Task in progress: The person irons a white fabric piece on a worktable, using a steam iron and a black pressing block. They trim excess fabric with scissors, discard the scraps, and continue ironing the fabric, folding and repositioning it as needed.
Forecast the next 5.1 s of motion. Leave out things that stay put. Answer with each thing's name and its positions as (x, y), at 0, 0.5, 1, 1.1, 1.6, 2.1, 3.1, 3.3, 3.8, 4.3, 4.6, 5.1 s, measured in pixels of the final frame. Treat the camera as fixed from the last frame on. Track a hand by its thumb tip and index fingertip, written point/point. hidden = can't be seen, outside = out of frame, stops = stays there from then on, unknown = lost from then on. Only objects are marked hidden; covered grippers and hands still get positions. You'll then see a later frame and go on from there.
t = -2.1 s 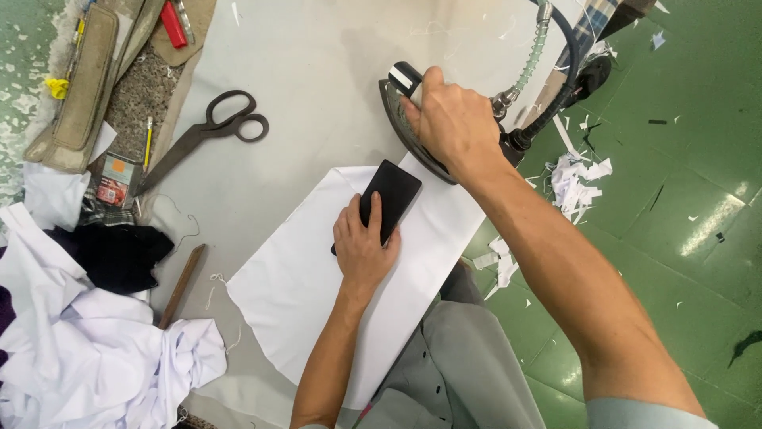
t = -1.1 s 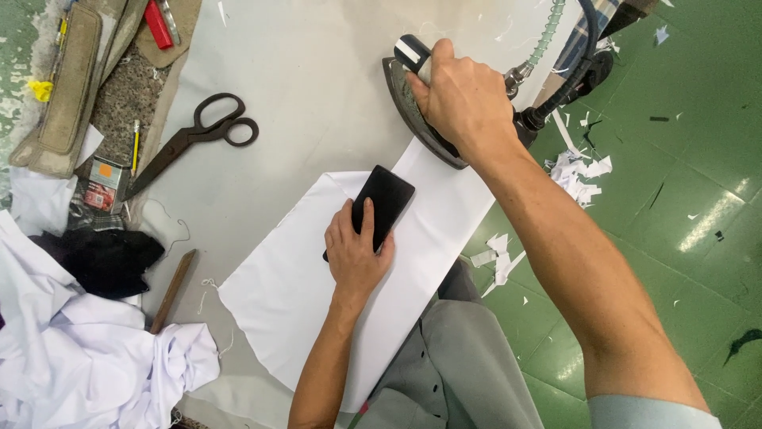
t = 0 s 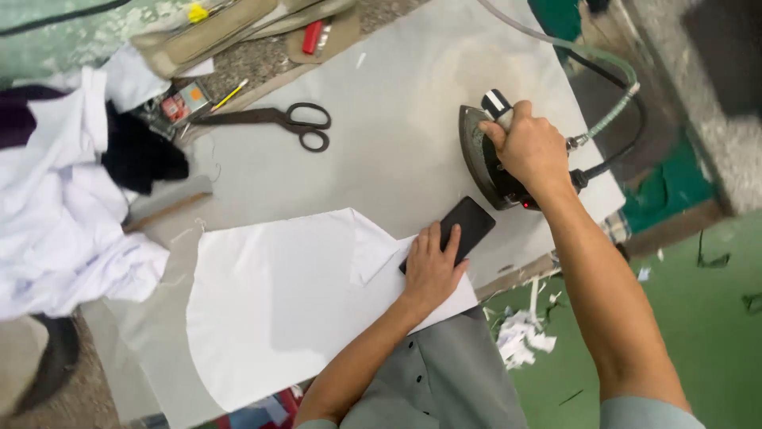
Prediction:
steam iron: (510, 161) (510, 126) (503, 126) (503, 126) (503, 126) (503, 126) (512, 129) (501, 135) (350, 263) (366, 253) stops
black pressing block: (449, 240) (339, 332) (249, 335) stops
white fabric piece: (316, 298) (316, 298) (316, 298) (314, 306) (316, 297) (329, 281) stops
left hand: (466, 257)/(457, 226) (360, 348)/(345, 326) (365, 273)/(348, 286) (383, 259)/(378, 268) (433, 270)/(423, 259) (379, 257)/(356, 236) (297, 317)/(259, 314) (257, 318)/(232, 310) (402, 303)/(400, 296) (489, 169)/(449, 177) (627, 139)/(616, 118) (501, 195)/(452, 212)
right hand: (484, 124)/(518, 124) (481, 96)/(517, 86) (527, 156)/(518, 123) (529, 155)/(516, 124) (512, 163)/(504, 138) (474, 220)/(471, 223) (515, 121)/(513, 99) (474, 126)/(477, 103) (326, 306)/(308, 281) (344, 301)/(343, 271) (345, 297)/(340, 274) (349, 298)/(348, 268)

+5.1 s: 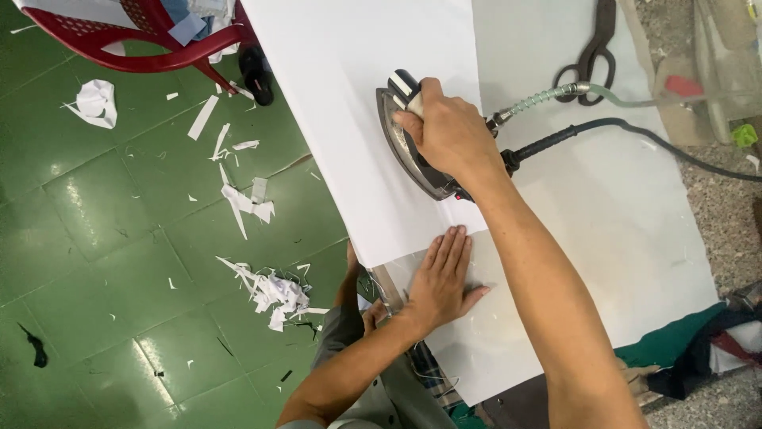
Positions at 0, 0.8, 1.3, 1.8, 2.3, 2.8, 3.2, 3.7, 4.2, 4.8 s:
steam iron: (435, 143) (451, 185) (451, 182) (456, 184) (453, 191) (457, 189) (459, 186) (449, 171) (452, 174) (456, 176)
black pressing block: outside outside outside outside outside (343, 193) (464, 315) (460, 299) (442, 312) (332, 146)
white fabric piece: (369, 101) (369, 101) (369, 101) (369, 101) (363, 96) (353, 93) stops
left hand: (487, 288)/(468, 237) (442, 321)/(448, 303) (354, 0)/outside outside (301, 6)/outside (351, 232)/(351, 182) (473, 325)/(495, 325) (492, 344)/(498, 320) (444, 328)/(458, 317) (328, 157)/(344, 125)
right hand: (397, 110)/(428, 112) (425, 158)/(447, 162) (419, 156)/(449, 160) (423, 161)/(454, 164) (434, 163)/(448, 153) (435, 170)/(454, 148) (427, 164)/(453, 158) (418, 141)/(447, 146) (421, 151)/(449, 153) (430, 159)/(449, 161)

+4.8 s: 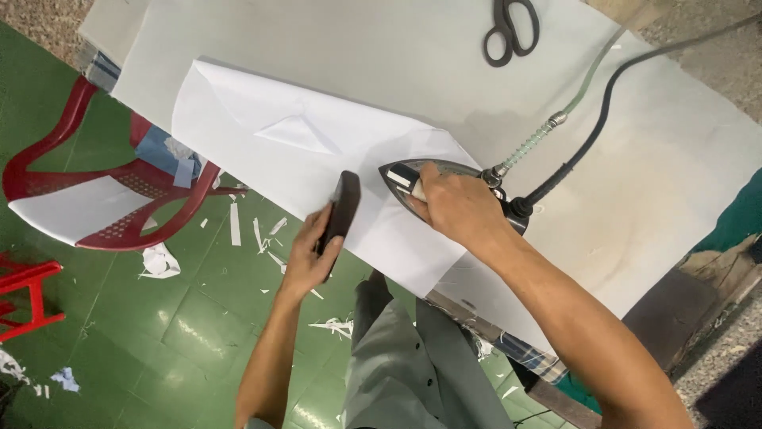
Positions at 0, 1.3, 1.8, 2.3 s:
steam iron: (446, 197) (631, 204) stops
black pressing block: (338, 220) (472, 223) (472, 222) (489, 199)
white fabric piece: (327, 167) (327, 167) (329, 154) (334, 138)
left hand: (339, 238)/(336, 207) (445, 248)/(457, 229) (305, 86)/(302, 61) (297, 104)/(284, 55)
right hand: (416, 201)/(432, 190) (514, 213)/(549, 190) (456, 205)/(475, 189) (459, 196)/(491, 177)

